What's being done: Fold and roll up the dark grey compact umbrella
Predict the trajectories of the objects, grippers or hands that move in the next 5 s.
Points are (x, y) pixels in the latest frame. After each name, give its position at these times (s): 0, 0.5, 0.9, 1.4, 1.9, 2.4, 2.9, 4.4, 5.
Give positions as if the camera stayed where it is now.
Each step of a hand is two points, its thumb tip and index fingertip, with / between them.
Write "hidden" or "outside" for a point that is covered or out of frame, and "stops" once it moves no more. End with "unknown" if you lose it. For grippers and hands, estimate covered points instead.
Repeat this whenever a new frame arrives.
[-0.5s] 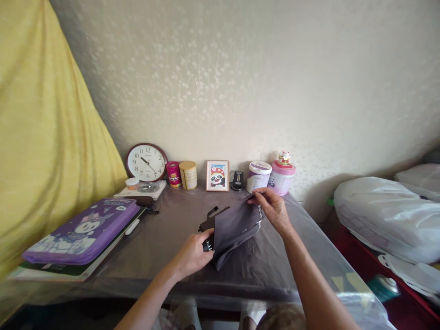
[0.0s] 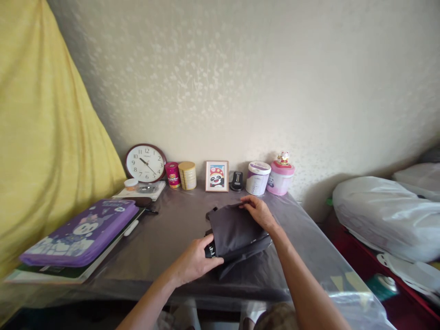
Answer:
dark grey compact umbrella: (235, 232) (234, 235) (233, 232) (231, 231) (235, 236) (232, 230) (222, 217) (225, 226) (236, 233)
left hand: (222, 258)/(225, 248) (219, 243)/(220, 236) (209, 230)/(208, 225) (204, 227)/(211, 221) (218, 254)/(219, 224) (211, 236)/(210, 219) (199, 222)/(197, 208) (206, 224)/(207, 218) (222, 246)/(223, 235)
right hand: (244, 206)/(241, 201) (245, 207)/(244, 212) (260, 199)/(258, 209) (255, 203)/(255, 203) (255, 199)/(258, 206) (265, 194)/(260, 200) (254, 219)/(258, 221) (262, 200)/(260, 198) (250, 193)/(248, 193)

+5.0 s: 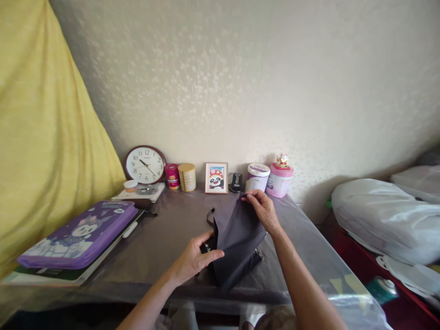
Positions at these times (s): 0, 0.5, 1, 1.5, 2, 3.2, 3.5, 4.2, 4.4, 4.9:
dark grey compact umbrella: (235, 235) (231, 238) (229, 234) (227, 234) (233, 237) (218, 212) (218, 212) (217, 212) (219, 216) (229, 235)
left hand: (221, 248)/(223, 237) (212, 234)/(212, 228) (204, 228)/(194, 213) (200, 225)/(195, 212) (216, 252)/(215, 222) (197, 224)/(193, 208) (197, 224)/(194, 208) (196, 222)/(193, 209) (201, 224)/(198, 212) (212, 234)/(211, 219)
right hand: (249, 195)/(248, 194) (236, 213)/(232, 213) (256, 200)/(252, 207) (250, 203)/(253, 199) (250, 199)/(258, 198) (250, 231)/(248, 224) (247, 231)/(242, 221) (253, 216)/(250, 216) (256, 210)/(253, 208) (249, 199)/(247, 198)

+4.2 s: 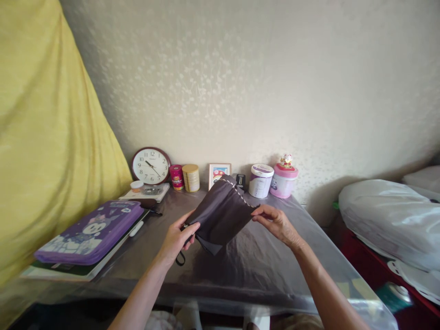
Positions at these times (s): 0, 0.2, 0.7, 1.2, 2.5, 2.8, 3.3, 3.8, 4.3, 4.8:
dark grey compact umbrella: (220, 213) (222, 217) (232, 235) (235, 237) (234, 235) (233, 234) (230, 230) (224, 218) (223, 218) (221, 216)
left hand: (199, 222)/(197, 210) (204, 224)/(202, 212) (215, 234)/(214, 219) (220, 240)/(217, 223) (217, 247)/(216, 226) (216, 247)/(216, 227) (212, 238)/(212, 225) (205, 227)/(206, 219) (206, 226)/(206, 218) (203, 223)/(203, 216)
right hand: (255, 217)/(252, 216) (259, 210)/(255, 209) (252, 199)/(250, 199) (244, 204)/(241, 203) (261, 197)/(256, 204) (252, 203)/(255, 198) (262, 201)/(259, 203) (256, 243)/(252, 237) (252, 243)/(246, 234) (253, 229)/(251, 231)

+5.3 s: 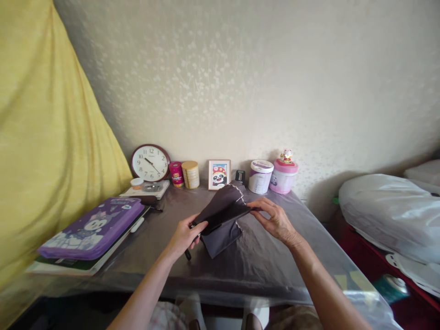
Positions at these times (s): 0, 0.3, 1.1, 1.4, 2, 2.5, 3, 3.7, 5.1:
dark grey compact umbrella: (221, 214) (228, 230) (230, 237) (233, 234) (233, 234) (235, 234) (229, 220) (221, 209) (226, 226)
left hand: (207, 222)/(207, 216) (213, 228)/(215, 218) (213, 228)/(211, 213) (212, 227)/(216, 220) (211, 227)/(215, 222) (218, 252)/(223, 222) (211, 233)/(210, 214) (206, 222)/(203, 205) (210, 223)/(217, 222)
right hand: (254, 212)/(249, 209) (248, 204)/(242, 203) (235, 208)/(237, 213) (254, 198)/(252, 204) (249, 204)/(251, 202) (252, 204)/(253, 203) (270, 192)/(266, 196) (243, 245)/(234, 233) (239, 204)/(236, 204)

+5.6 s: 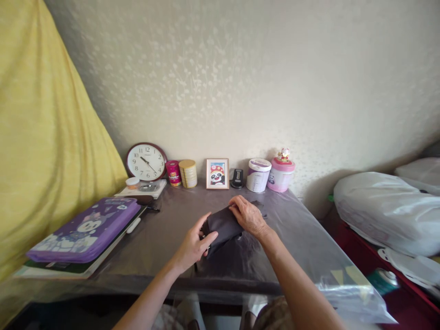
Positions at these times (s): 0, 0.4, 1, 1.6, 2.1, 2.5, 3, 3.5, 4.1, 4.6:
dark grey compact umbrella: (225, 226) (230, 223) (222, 211) (221, 211) (218, 211) (220, 213) (222, 219) (220, 218) (218, 223) (216, 227)
left hand: (217, 231)/(212, 214) (212, 227)/(214, 217) (202, 216)/(203, 207) (198, 214)/(201, 206) (194, 213)/(197, 205) (197, 214)/(200, 208) (205, 218)/(208, 214) (204, 218)/(206, 215) (204, 222)/(206, 221) (202, 223)/(204, 222)
right hand: (232, 207)/(229, 206) (255, 198)/(252, 199) (243, 226)/(243, 223) (241, 229)/(238, 226) (245, 217)/(243, 215) (249, 207)/(246, 204) (248, 200)/(247, 197) (231, 220)/(230, 216) (230, 231)/(222, 225) (228, 219)/(222, 219)

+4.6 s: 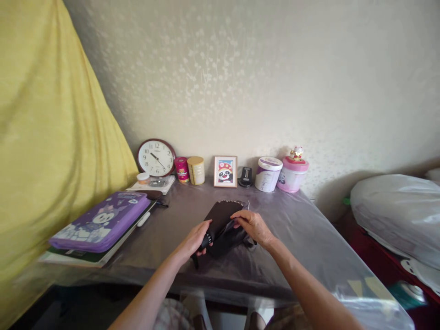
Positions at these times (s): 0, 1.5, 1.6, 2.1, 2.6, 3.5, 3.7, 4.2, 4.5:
dark grey compact umbrella: (224, 226) (234, 234) (234, 234) (232, 230) (232, 229) (236, 227) (236, 213) (232, 207) (230, 209)
left hand: (210, 221)/(212, 220) (217, 226)/(218, 222) (216, 225)/(217, 222) (214, 222)/(216, 220) (219, 225)/(221, 218) (219, 225)/(224, 218) (212, 218)/(218, 211) (207, 212)/(211, 203) (206, 212)/(210, 203)
right hand: (237, 219)/(231, 219) (258, 246)/(252, 240) (259, 257)/(252, 245) (254, 259)/(248, 250) (250, 215)/(247, 216) (252, 204)/(248, 201) (274, 194)/(272, 191) (249, 225)/(244, 219) (251, 218)/(250, 218)

